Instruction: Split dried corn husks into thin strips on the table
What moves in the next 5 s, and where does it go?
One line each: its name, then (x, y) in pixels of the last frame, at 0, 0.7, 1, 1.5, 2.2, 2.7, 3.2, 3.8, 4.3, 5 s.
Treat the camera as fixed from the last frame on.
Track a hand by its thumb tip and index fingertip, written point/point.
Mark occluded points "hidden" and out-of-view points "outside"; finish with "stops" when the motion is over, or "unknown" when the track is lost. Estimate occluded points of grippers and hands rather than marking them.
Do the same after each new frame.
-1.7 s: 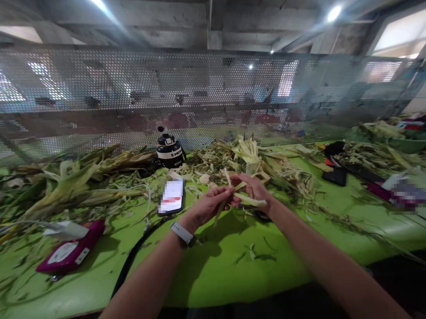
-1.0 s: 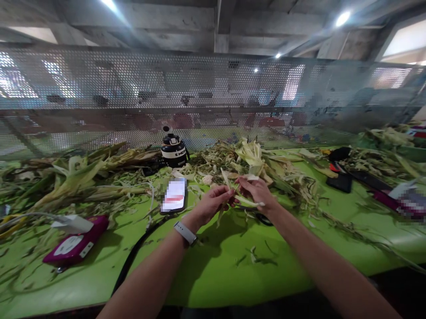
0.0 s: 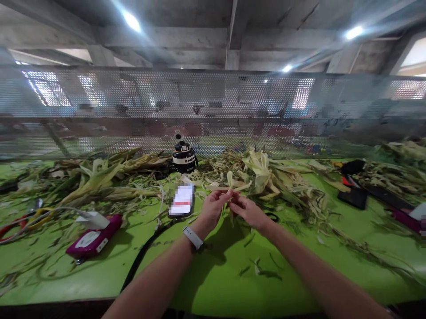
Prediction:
pale corn husk strips: (230, 191) (228, 193) (231, 195) (237, 201) (242, 208) (230, 195) (228, 195) (230, 196) (231, 193) (233, 190)
left hand: (233, 192)/(232, 192) (230, 189)/(229, 194) (233, 190)/(229, 198) (238, 196)/(234, 205) (242, 204)/(244, 214) (226, 196)/(230, 192) (234, 190)/(232, 196) (234, 190)/(236, 201) (234, 190)/(233, 202) (233, 193)/(224, 189)
right hand: (226, 205)/(230, 208) (240, 190)/(243, 206) (232, 198)/(240, 211) (242, 193)/(244, 198) (239, 191)/(236, 200) (237, 197)/(242, 204) (235, 202)/(239, 209) (233, 202)/(235, 204) (238, 195)/(238, 200) (241, 198)/(240, 188)

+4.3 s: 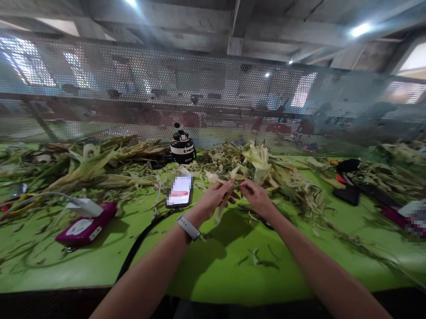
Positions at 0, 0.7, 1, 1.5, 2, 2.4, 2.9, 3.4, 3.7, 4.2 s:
pale corn husk strips: (232, 184) (234, 182) (233, 184) (228, 181) (222, 184) (236, 181) (236, 183) (229, 186) (233, 185) (233, 187)
left hand: (235, 181)/(234, 193) (234, 185)/(225, 180) (233, 183)/(231, 184) (228, 178)/(226, 179) (226, 177)/(222, 177) (236, 186)/(235, 186) (240, 190)/(237, 185) (231, 187)/(230, 184) (236, 193)/(237, 187) (230, 192)/(234, 187)
right hand: (239, 187)/(239, 192) (242, 189)/(241, 180) (239, 185)/(239, 185) (236, 188)/(238, 184) (226, 200)/(225, 199) (243, 183)/(242, 185) (241, 183)/(242, 185) (235, 190)/(234, 191) (237, 187)/(237, 189) (235, 189)/(238, 190)

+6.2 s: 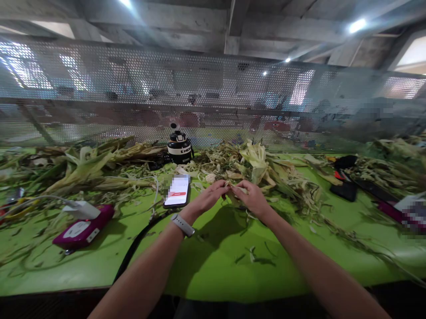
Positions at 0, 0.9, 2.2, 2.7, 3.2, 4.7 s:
right hand: (232, 188)/(235, 192) (232, 190)/(232, 181) (229, 200)/(223, 197) (228, 194)/(230, 196) (234, 185)/(234, 186) (236, 188)/(240, 185)

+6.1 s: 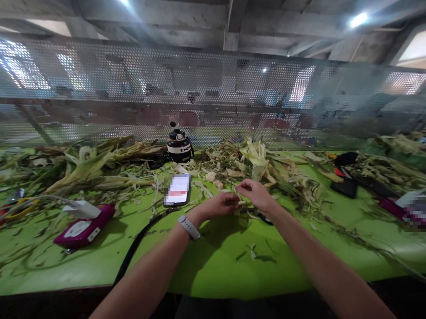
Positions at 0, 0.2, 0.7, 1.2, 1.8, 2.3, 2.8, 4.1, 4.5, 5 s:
pale corn husk strips: (239, 199) (240, 197) (239, 192) (238, 191) (224, 183) (224, 185) (229, 185) (242, 209) (240, 198) (241, 196)
left hand: (241, 207)/(236, 210) (243, 205)/(240, 207) (242, 191)/(235, 200) (243, 193)/(233, 202) (228, 176)/(226, 180) (230, 176)/(231, 181) (230, 181)/(224, 190) (250, 211)/(236, 217) (244, 196)/(239, 205) (241, 191)/(238, 199)
right hand: (236, 187)/(239, 190) (238, 182)/(240, 185) (244, 173)/(243, 181) (239, 179)/(242, 186) (230, 192)/(231, 195) (223, 201)/(228, 207) (233, 186)/(236, 195) (231, 188)/(230, 191) (238, 177)/(242, 190) (245, 174)/(252, 182)

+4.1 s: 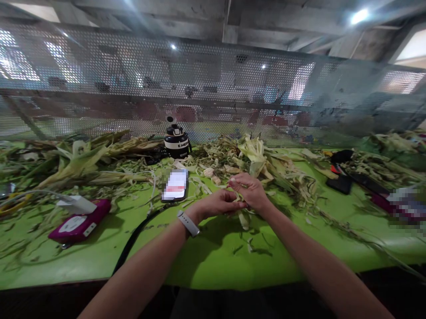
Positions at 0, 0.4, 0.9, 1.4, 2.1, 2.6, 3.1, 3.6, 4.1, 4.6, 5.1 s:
pale corn husk strips: (240, 204) (237, 194) (238, 192) (225, 179) (223, 183) (235, 183) (238, 194) (242, 202) (234, 184) (226, 180) (229, 177)
left hand: (247, 206)/(233, 213) (242, 192)/(237, 201) (239, 186)/(236, 195) (228, 173)/(228, 175) (227, 173)/(227, 177) (238, 183)/(234, 190) (242, 195)/(240, 199) (247, 201)/(239, 209) (231, 177)/(235, 187) (232, 178)/(220, 187) (231, 178)/(226, 186)
right hand: (229, 183)/(228, 187) (236, 173)/(240, 186) (243, 170)/(250, 178) (226, 191)/(228, 194) (219, 200)/(222, 204) (237, 172)/(233, 177) (234, 181)/(232, 173) (230, 182)/(229, 184) (246, 168)/(246, 176) (228, 184)/(235, 194) (234, 180)/(230, 182)

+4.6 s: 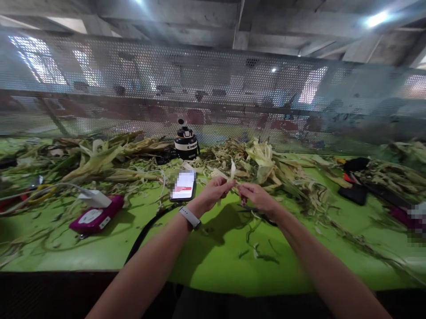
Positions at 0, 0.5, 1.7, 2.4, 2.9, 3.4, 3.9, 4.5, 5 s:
left hand: (240, 181)/(227, 189) (239, 181)/(234, 189) (243, 187)/(244, 193) (230, 175)/(232, 175) (234, 180)/(234, 177) (239, 189)/(243, 190) (241, 185)/(236, 187) (238, 191)/(237, 189) (239, 187)/(238, 181)
right hand: (236, 187)/(242, 197) (242, 183)/(238, 185) (248, 174)/(247, 177) (249, 175)/(249, 181) (238, 187)/(237, 190) (241, 183)/(240, 184) (240, 182)/(241, 181) (239, 185)/(238, 186) (240, 182)/(243, 185)

